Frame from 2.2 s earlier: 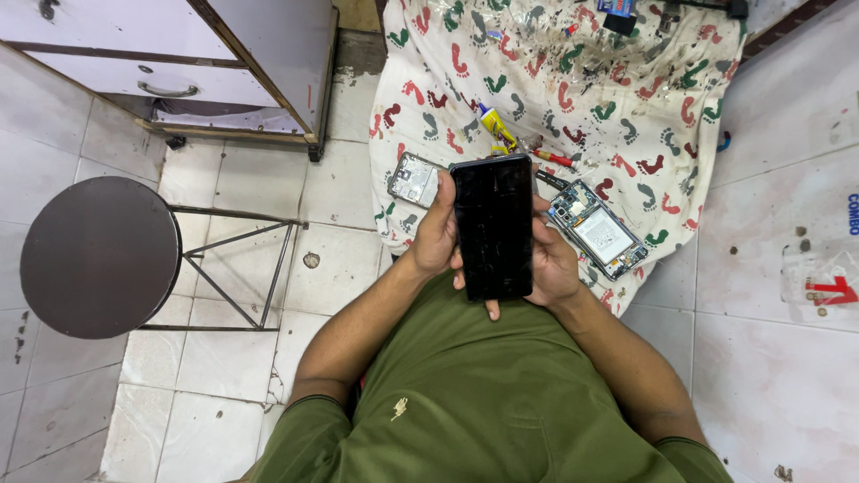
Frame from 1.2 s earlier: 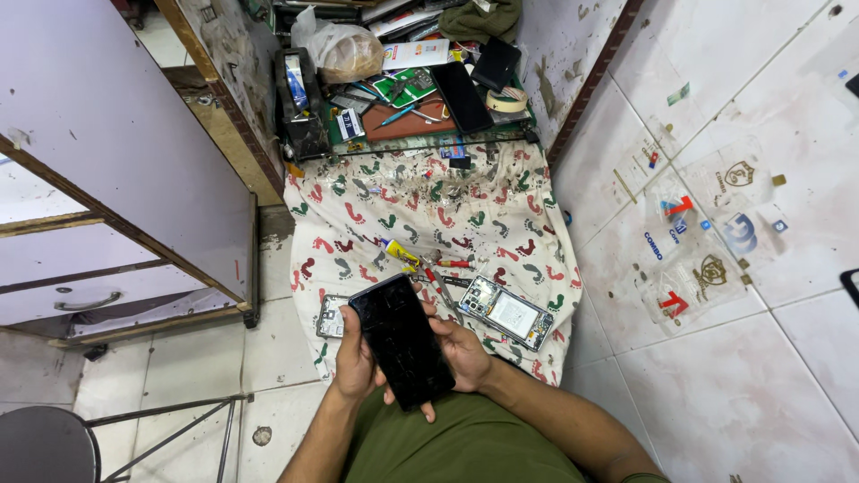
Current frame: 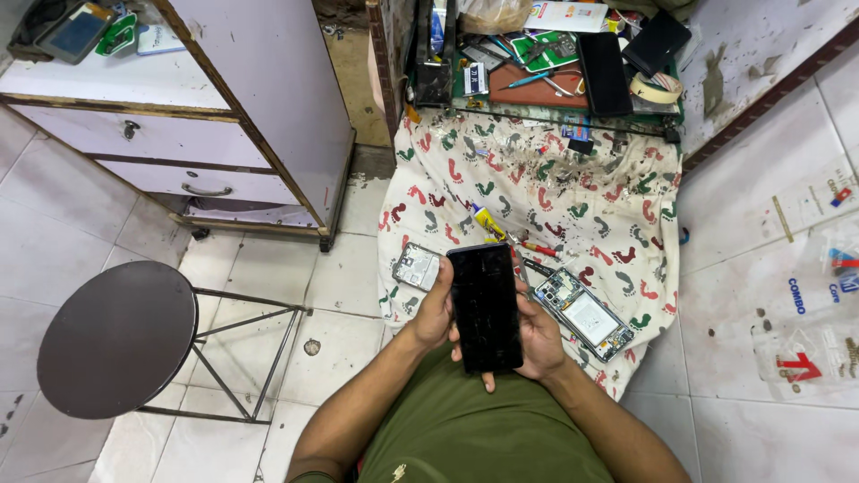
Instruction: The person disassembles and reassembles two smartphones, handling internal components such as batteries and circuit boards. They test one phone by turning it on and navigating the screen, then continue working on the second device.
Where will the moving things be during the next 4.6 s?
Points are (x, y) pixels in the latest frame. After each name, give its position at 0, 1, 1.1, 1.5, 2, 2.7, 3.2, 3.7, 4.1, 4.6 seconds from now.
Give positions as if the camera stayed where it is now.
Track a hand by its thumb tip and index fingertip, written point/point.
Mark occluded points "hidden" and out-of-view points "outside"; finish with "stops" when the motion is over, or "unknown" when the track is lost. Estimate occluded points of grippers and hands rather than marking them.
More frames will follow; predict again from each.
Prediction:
black smartphone with dark screen: (485, 309) (489, 308) (488, 309) (495, 298) (492, 302) (491, 299) (492, 304) (490, 305) (482, 311) (443, 279)
left hand: (437, 258)/(510, 256) (439, 257)/(515, 263) (440, 258)/(514, 261) (393, 250)/(415, 198) (407, 257)/(412, 198) (430, 254)/(428, 255) (415, 282)/(419, 275) (445, 270)/(504, 278) (481, 313)/(509, 293) (435, 277)/(473, 253)
right hand: (524, 294)/(461, 298) (526, 293)/(465, 294) (526, 292)/(465, 295) (531, 286)/(470, 287) (532, 288)/(470, 292) (529, 285)/(465, 295) (530, 289)/(468, 294) (533, 291)/(475, 283) (520, 302)/(485, 278) (506, 304)/(469, 291)

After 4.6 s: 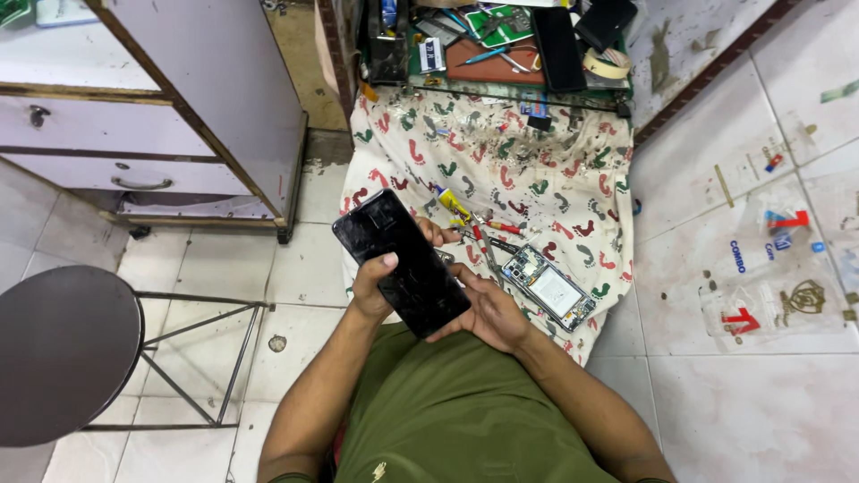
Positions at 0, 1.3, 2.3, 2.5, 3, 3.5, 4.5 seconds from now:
black smartphone with dark screen: (401, 263) (433, 236) (437, 250) (437, 250) (448, 259) (451, 262) (438, 257)
left hand: (392, 262)/(431, 234) (413, 230)/(450, 204) (418, 253)/(465, 224) (421, 255)/(466, 224) (428, 260)/(479, 236) (432, 260)/(483, 241) (407, 241)/(462, 240)
right hand: (468, 284)/(430, 273) (436, 297)/(433, 274) (447, 296)/(451, 270) (453, 290)/(456, 268) (447, 307)/(454, 251) (453, 291)/(456, 248) (452, 292)/(449, 276)

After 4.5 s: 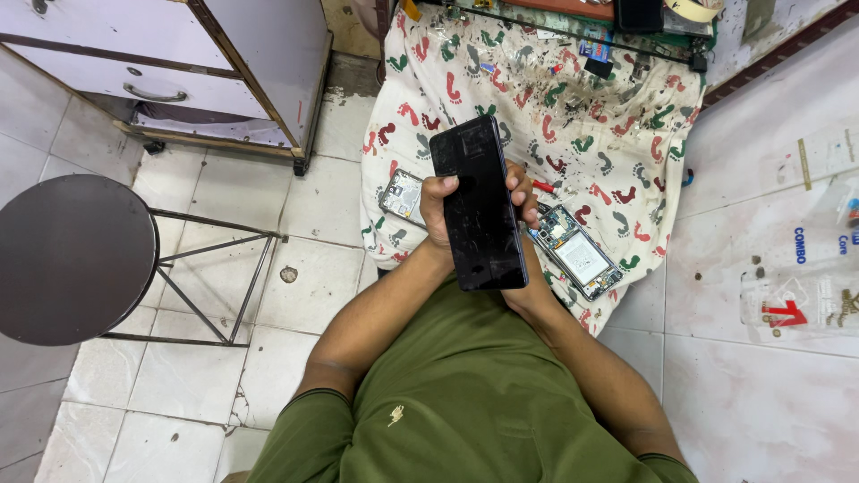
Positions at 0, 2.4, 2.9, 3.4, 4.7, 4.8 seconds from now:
opened smartphone with exposed battery and circuit board: (576, 252) (576, 252) (576, 252) (576, 252) (591, 245) (598, 235)
left hand: (448, 182)/(509, 189) (450, 147)/(505, 131) (462, 152)/(500, 150) (440, 153)/(450, 158) (460, 172)/(470, 171) (489, 190)/(498, 179)

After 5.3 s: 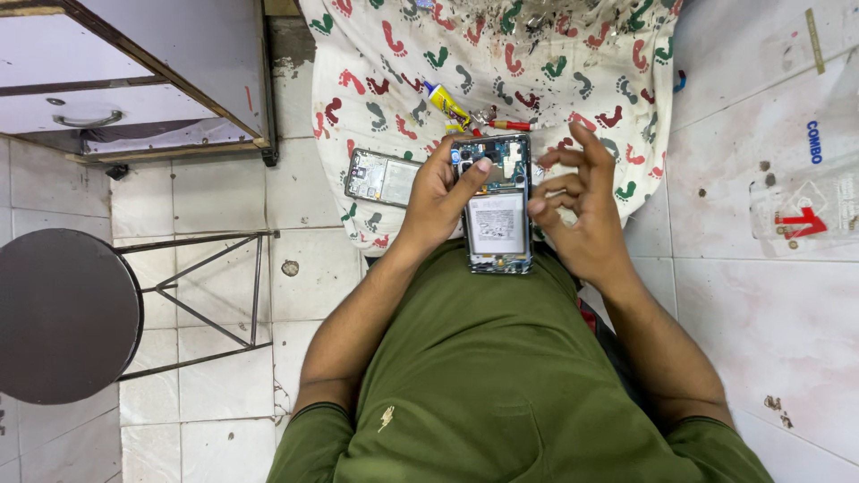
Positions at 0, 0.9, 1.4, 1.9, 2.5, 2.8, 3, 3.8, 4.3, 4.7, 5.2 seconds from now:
opened smartphone with exposed battery and circuit board: (495, 205) (449, 204) (417, 195) (448, 176) (538, 216) (527, 227) (524, 228) (407, 225) (426, 220) (474, 225) (453, 214)
black flex ribbon cable: (503, 142) (503, 142) (503, 142) (503, 142) (503, 142) (503, 142) (503, 142) (503, 142) (502, 144) (516, 146) (502, 198)
left hand: (486, 163)/(489, 147) (449, 150)/(453, 139) (417, 144)/(421, 128) (409, 127)/(396, 103) (481, 200)/(495, 168) (494, 202)/(510, 151) (491, 206)/(509, 166) (377, 188)/(384, 168) (426, 226)/(401, 166) (447, 288)/(455, 233) (421, 230)/(426, 192)
right hand: (523, 207)/(576, 126) (572, 152)/(581, 140) (584, 146)/(592, 179) (509, 198)/(500, 147) (559, 188)/(600, 116) (537, 212)/(575, 137) (536, 221)/(578, 144) (519, 183)/(525, 173) (529, 162)/(536, 153) (545, 159)/(551, 153) (568, 197)/(579, 185)

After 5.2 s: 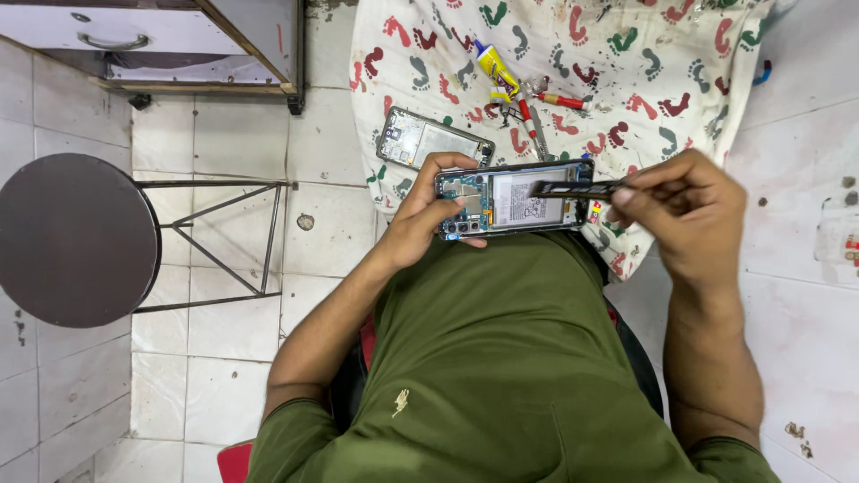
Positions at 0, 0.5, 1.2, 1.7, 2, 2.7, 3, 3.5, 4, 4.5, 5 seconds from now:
opened smartphone with exposed battery and circuit board: (515, 200) (512, 210) (512, 206) (511, 208) (510, 208) (509, 212) (510, 211) (507, 213) (497, 204) (481, 205) (519, 202)
black flex ribbon cable: (577, 190) (536, 195) (524, 201) (520, 203) (519, 204) (518, 206) (516, 205) (512, 209) (508, 197) (491, 198) (516, 187)
left hand: (460, 204)/(471, 164) (452, 205)/(470, 173) (473, 210)/(474, 174) (480, 207)/(472, 180) (480, 207)/(471, 182) (479, 209)/(470, 184) (478, 209)/(469, 184) (474, 207)/(463, 189) (466, 191)/(456, 171) (451, 186)/(440, 172) (481, 189)/(481, 177)
right hand: (630, 192)/(645, 181) (572, 208)/(613, 137) (565, 210)/(599, 128) (564, 209)/(607, 132) (566, 209)/(615, 136) (568, 210)/(622, 140) (567, 212)/(624, 139) (563, 215)/(620, 143) (553, 208)/(600, 121) (537, 212)/(571, 129) (554, 185)/(597, 118)

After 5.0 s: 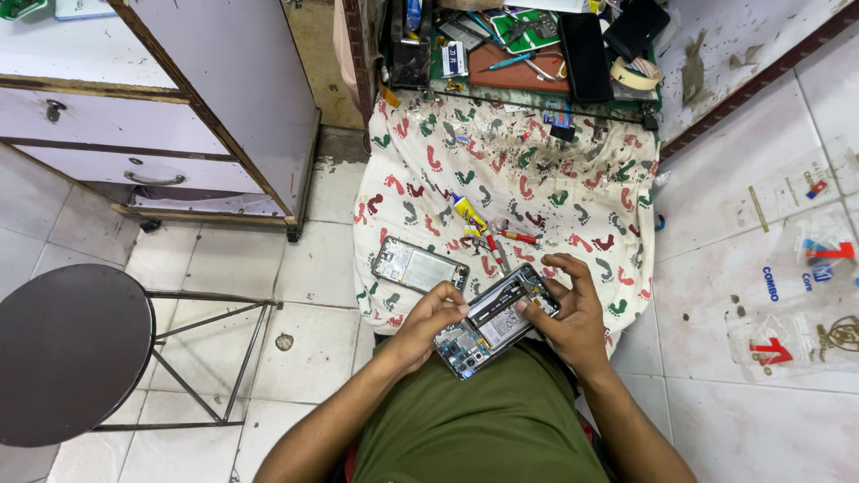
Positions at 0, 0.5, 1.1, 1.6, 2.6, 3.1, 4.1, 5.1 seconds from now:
opened smartphone with exposed battery and circuit board: (497, 321) (526, 316) (524, 331) (527, 334) (529, 341) (527, 341) (531, 339) (540, 342)
black flex ribbon cable: (494, 303) (511, 292) hidden hidden hidden hidden hidden hidden
left hand: (467, 309)/(466, 302) (511, 307)/(510, 270) (510, 331)/(500, 299) (510, 336)/(503, 308) (513, 335)/(503, 319) (510, 331)/(501, 316) (514, 334)/(510, 316) (521, 334)/(516, 325)
right hand: (522, 306)/(548, 260) (557, 291)/(573, 238) (530, 315)/(573, 267) (532, 318)/(576, 278) (531, 323)/(584, 282) (528, 319)/(580, 291) (529, 328)/(578, 293) (534, 329)/(578, 289)

